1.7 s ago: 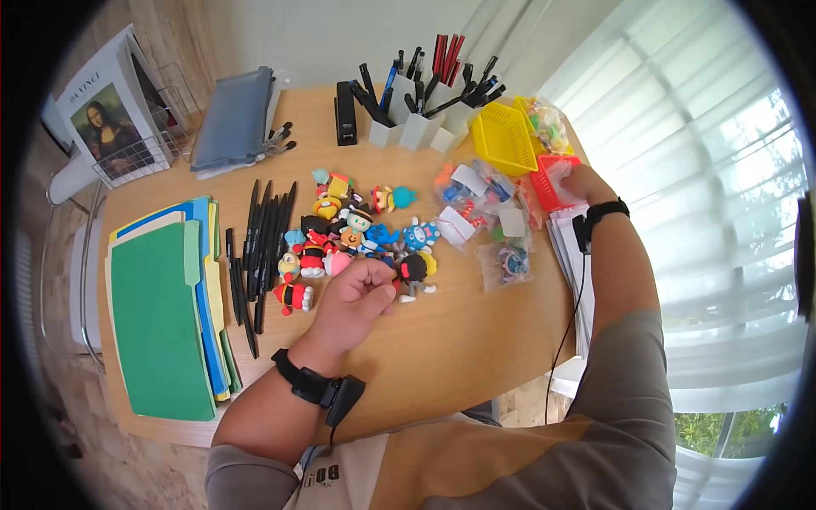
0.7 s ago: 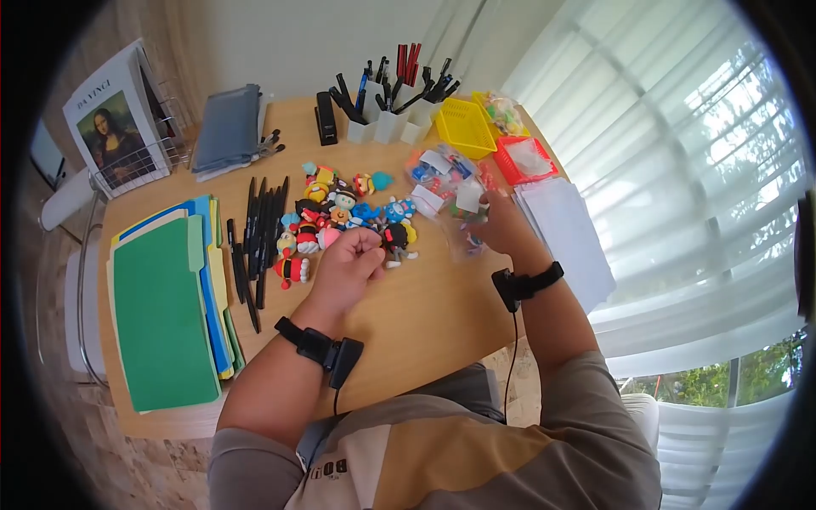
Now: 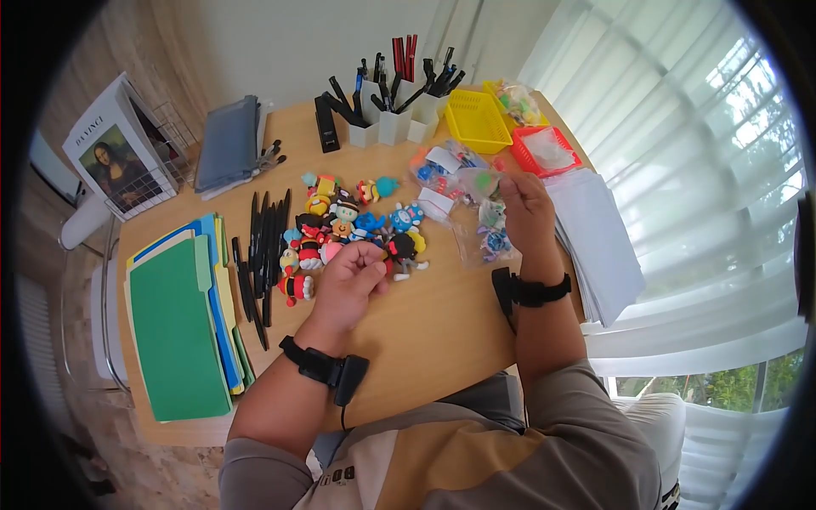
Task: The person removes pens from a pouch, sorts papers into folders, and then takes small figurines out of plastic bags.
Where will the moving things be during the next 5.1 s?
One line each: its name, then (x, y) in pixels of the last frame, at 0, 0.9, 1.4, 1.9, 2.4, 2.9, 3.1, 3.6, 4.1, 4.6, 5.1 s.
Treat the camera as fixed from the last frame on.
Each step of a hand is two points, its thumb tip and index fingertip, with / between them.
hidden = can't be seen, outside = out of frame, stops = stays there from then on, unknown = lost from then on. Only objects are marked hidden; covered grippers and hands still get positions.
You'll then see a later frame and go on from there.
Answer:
clear zip bag with white label: (477, 184) (390, 281) (391, 297) (399, 275) stops
green turtle figurine: (482, 182) (390, 286) (389, 299) (399, 281) hidden hidden hidden hidden hidden hidden hidden
left hand: (382, 264)/(381, 256) (373, 261)/(382, 261) (385, 272)/(391, 279) (382, 280)/(381, 278) (393, 292)/(399, 287) stops
right hand: (505, 180)/(500, 176) (407, 258)/(406, 242) (404, 288)/(408, 292) (405, 274)/(406, 282) (398, 306)/(407, 299) (397, 306)/(411, 299) (397, 303)/(412, 297) (403, 294)/(411, 290) stops

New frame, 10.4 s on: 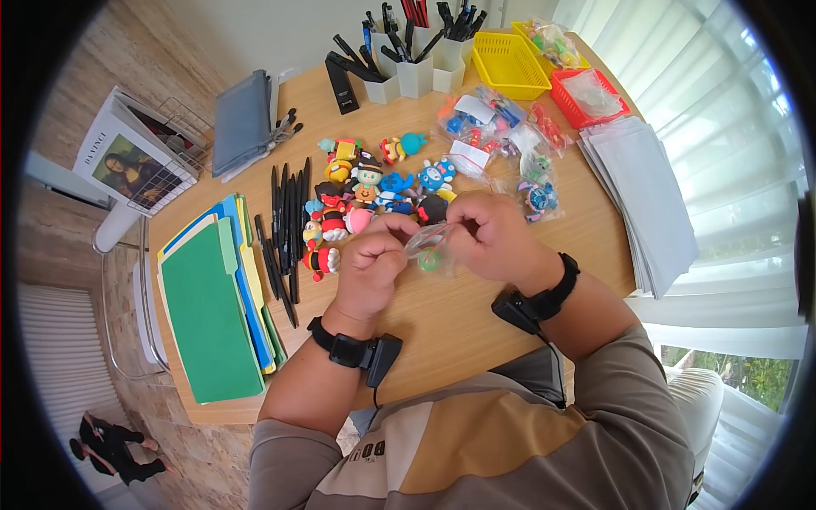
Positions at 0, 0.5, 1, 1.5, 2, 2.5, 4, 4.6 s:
clear zip bag with white label: (430, 249) (435, 239) (441, 230) (436, 225) (420, 214) (403, 219) (413, 214) (415, 237)
green turtle figurine: (430, 260) (436, 249) (443, 244) (439, 240) (420, 226) (408, 216) (395, 201) (404, 193)
left hand: (405, 256)/(408, 262) (413, 253)/(411, 252) (415, 254)/(413, 227) (434, 274)/(438, 258) (415, 251)/(425, 250) (396, 246)/(410, 239) (425, 272)/(429, 221) (405, 258)/(424, 211)
right hand: (452, 233)/(458, 232) (438, 251)/(449, 227) (458, 215)/(461, 205) (466, 195)/(474, 185) (450, 204)/(454, 182) (441, 233)/(438, 202) (462, 229)/(460, 227) (461, 236)/(463, 236)

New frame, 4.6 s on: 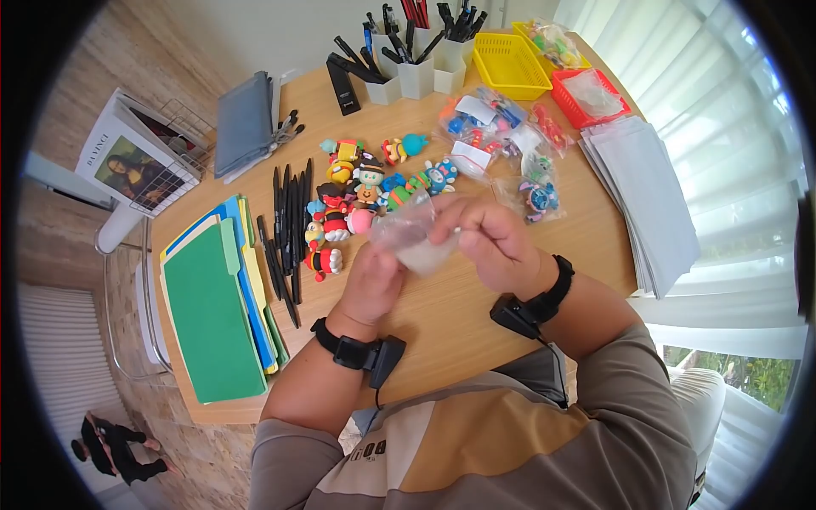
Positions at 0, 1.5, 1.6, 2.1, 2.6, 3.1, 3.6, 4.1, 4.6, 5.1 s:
clear zip bag with white label: (416, 237) (436, 280) (436, 280) (437, 281) (446, 281) (436, 284) (438, 278) (437, 278) (435, 283) (436, 286)
clear zip bag with white label: (474, 153) (474, 153) (464, 158) (465, 176) (428, 209) (421, 227) (442, 220) (442, 229) (437, 237) (438, 239)
red and yellow figurine: hidden hidden hidden (474, 189) (443, 224) (434, 227) (425, 229) (415, 231) (424, 233) (432, 236)
left hand: (406, 258)/(425, 212) (426, 276)/(434, 265) (427, 277)/(435, 265) (429, 279)/(436, 267) (438, 273)/(449, 260) (426, 268)/(438, 262) (432, 265)/(444, 258) (431, 262)/(443, 249) (430, 264)/(438, 258) (433, 265)/(436, 263)
right hand: (461, 237)/(464, 236) (472, 187)/(474, 160) (470, 181)/(473, 152) (466, 191)/(475, 157) (451, 212)/(462, 207) (439, 243)/(427, 222) (444, 219)/(448, 211) (462, 220)/(445, 223) (442, 238)/(436, 228) (438, 249)/(444, 234)

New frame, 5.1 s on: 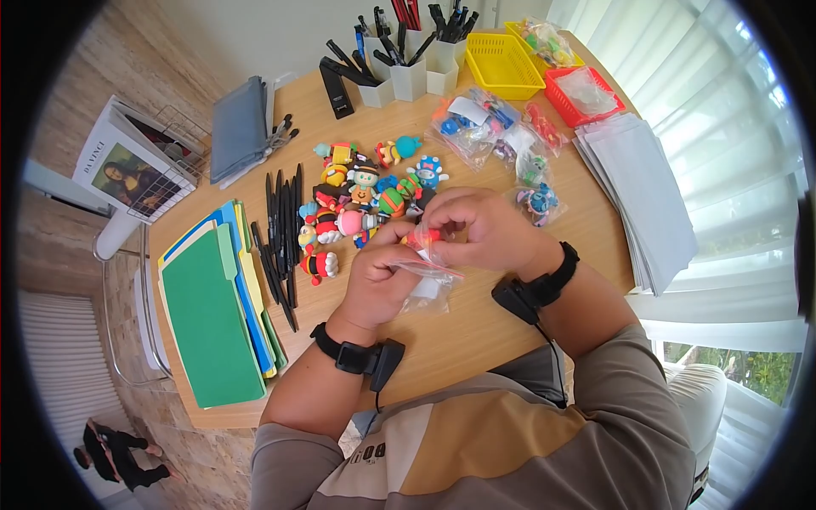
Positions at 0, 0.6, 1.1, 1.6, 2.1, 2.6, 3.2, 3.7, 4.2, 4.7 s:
clear zip bag with white label: (430, 287) (432, 270) (431, 275) (430, 283) (427, 278) (432, 271) (424, 273) (420, 271) stops
clear zip bag with white label: (425, 240) (427, 228) (428, 231) (432, 245) (428, 241) (426, 223) (419, 231) (422, 211) stops
red and yellow figurine: (425, 237) (427, 219) (431, 222) (439, 236) (437, 233) (442, 204) (430, 219) (448, 183) (487, 146) (488, 159)
left hand: (427, 267)/(429, 265) (420, 262)/(426, 253) (422, 262)/(429, 252) (427, 266)/(431, 263) (422, 264)/(427, 257) (423, 261)/(428, 255) (409, 249)/(417, 244) (406, 246)/(417, 240) (393, 247)/(402, 239) (394, 250)/(401, 239)
right hand: (431, 250)/(437, 235) (436, 229)/(433, 216) (435, 231)/(429, 214) (435, 253)/(421, 240) (433, 245)/(423, 222) (436, 211)/(440, 196) (432, 231)/(433, 208) (454, 180)/(454, 172) (504, 132)/(497, 135) (450, 195)/(455, 182)

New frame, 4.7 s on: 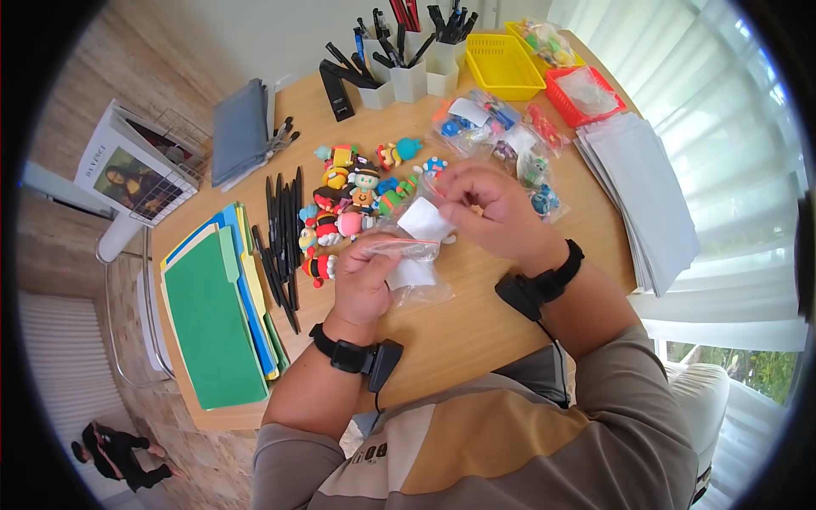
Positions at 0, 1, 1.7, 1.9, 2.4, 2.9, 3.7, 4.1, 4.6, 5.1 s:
clear zip bag with white label: (414, 273) (453, 289) (423, 283) (413, 287) (403, 298) (414, 307) (418, 334) stops
clear zip bag with white label: (425, 215) (455, 253) (423, 241) (405, 244) (397, 274) (414, 283) (416, 303) stops
red and yellow figurine: (488, 161) (489, 194) (463, 208) (450, 211) (438, 210) stops
clear bag with blue figurine: (544, 201) (544, 201) (544, 201) (544, 201) (544, 201) (544, 201) (508, 214) (476, 213) (431, 241) (421, 233)
left hand: (394, 253)/(402, 242) (428, 278)/(437, 269) (406, 263)/(410, 255) (409, 261)/(407, 253) (400, 248)/(398, 229) (414, 253)/(413, 248) (414, 258)/(414, 255) (422, 260)/(414, 247) (439, 271)/(431, 234) (428, 263)/(422, 235)
right hand: (450, 197)/(455, 185) (437, 242)/(426, 231) (472, 193)/(473, 189) (453, 202)/(458, 193) (435, 263)/(420, 225) (447, 245)/(452, 235) (506, 200)/(507, 188) (495, 196)/(484, 191) (465, 219)/(458, 213) (451, 225)/(448, 201)

